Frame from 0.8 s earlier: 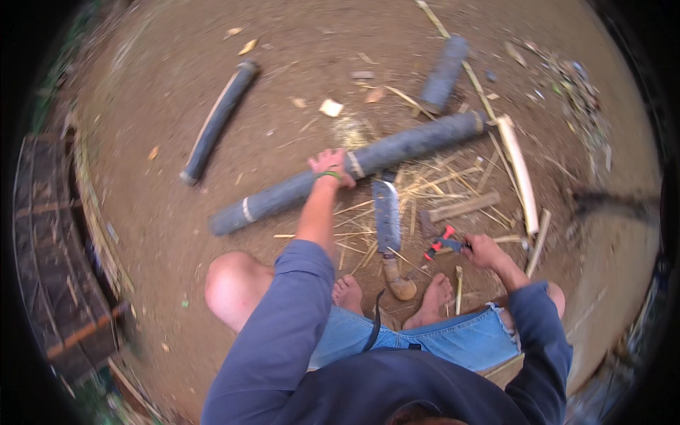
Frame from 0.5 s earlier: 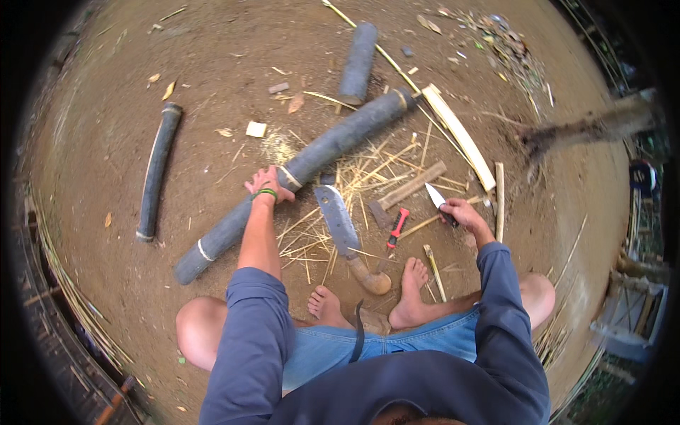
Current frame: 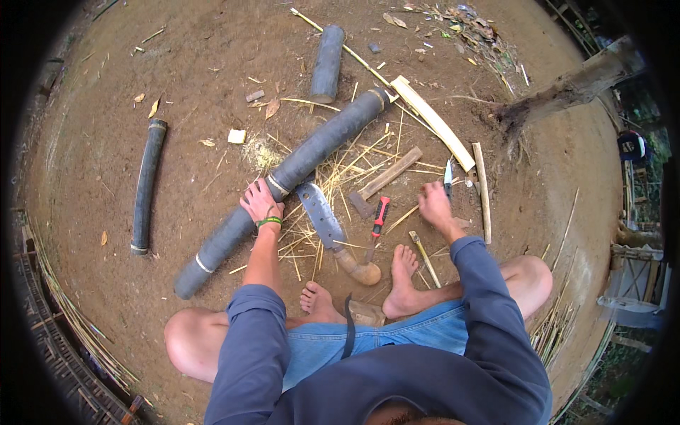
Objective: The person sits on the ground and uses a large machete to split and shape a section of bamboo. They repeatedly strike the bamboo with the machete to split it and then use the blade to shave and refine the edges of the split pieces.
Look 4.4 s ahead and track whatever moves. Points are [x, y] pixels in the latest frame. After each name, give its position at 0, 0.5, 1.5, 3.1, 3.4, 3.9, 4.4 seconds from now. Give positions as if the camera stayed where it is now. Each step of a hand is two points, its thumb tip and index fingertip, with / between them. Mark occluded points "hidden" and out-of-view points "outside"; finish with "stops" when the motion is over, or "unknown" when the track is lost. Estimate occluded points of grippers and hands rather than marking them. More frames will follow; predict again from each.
long dark bamboo pole: [280, 183] [273, 178] [273, 163] [270, 177] [283, 170] [284, 175] [236, 241]
short narrow bamboo strip: [426, 259] [426, 259] [426, 259] [443, 251] [444, 238] stops
left hand: [279, 205]/[261, 180] [276, 198]/[256, 175] [265, 193]/[245, 172] [271, 202]/[253, 179] [282, 193]/[265, 170] [281, 200]/[264, 173] [235, 280]/[210, 253]
right hand: [420, 196]/[424, 187] [383, 220]/[384, 213] [508, 193]/[509, 191] [388, 265]/[389, 258] [402, 276]/[404, 270] [411, 231]/[412, 223] [349, 286]/[343, 265]

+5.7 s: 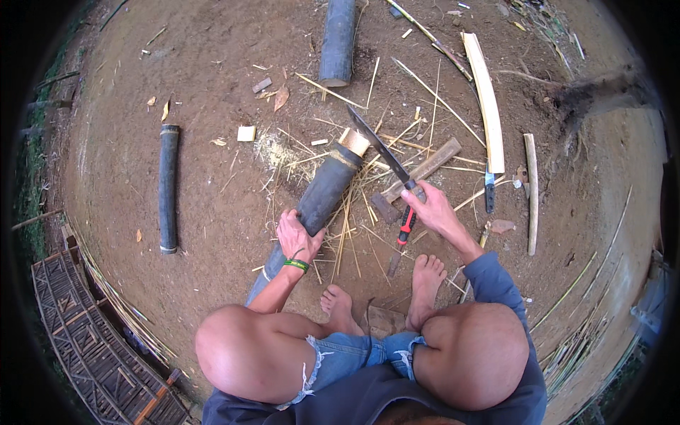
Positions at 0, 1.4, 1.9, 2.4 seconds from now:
long dark bamboo pole: [308, 216] [295, 206] stops
large machete with wooden handle: [395, 167] [377, 155] [374, 154] [430, 148]
left hand: [321, 229]/[296, 209] [306, 218]/[285, 189] stops
right hand: [403, 193]/[411, 190] [394, 164]/[389, 179] [385, 174]/[390, 175] [434, 180]/[448, 160]

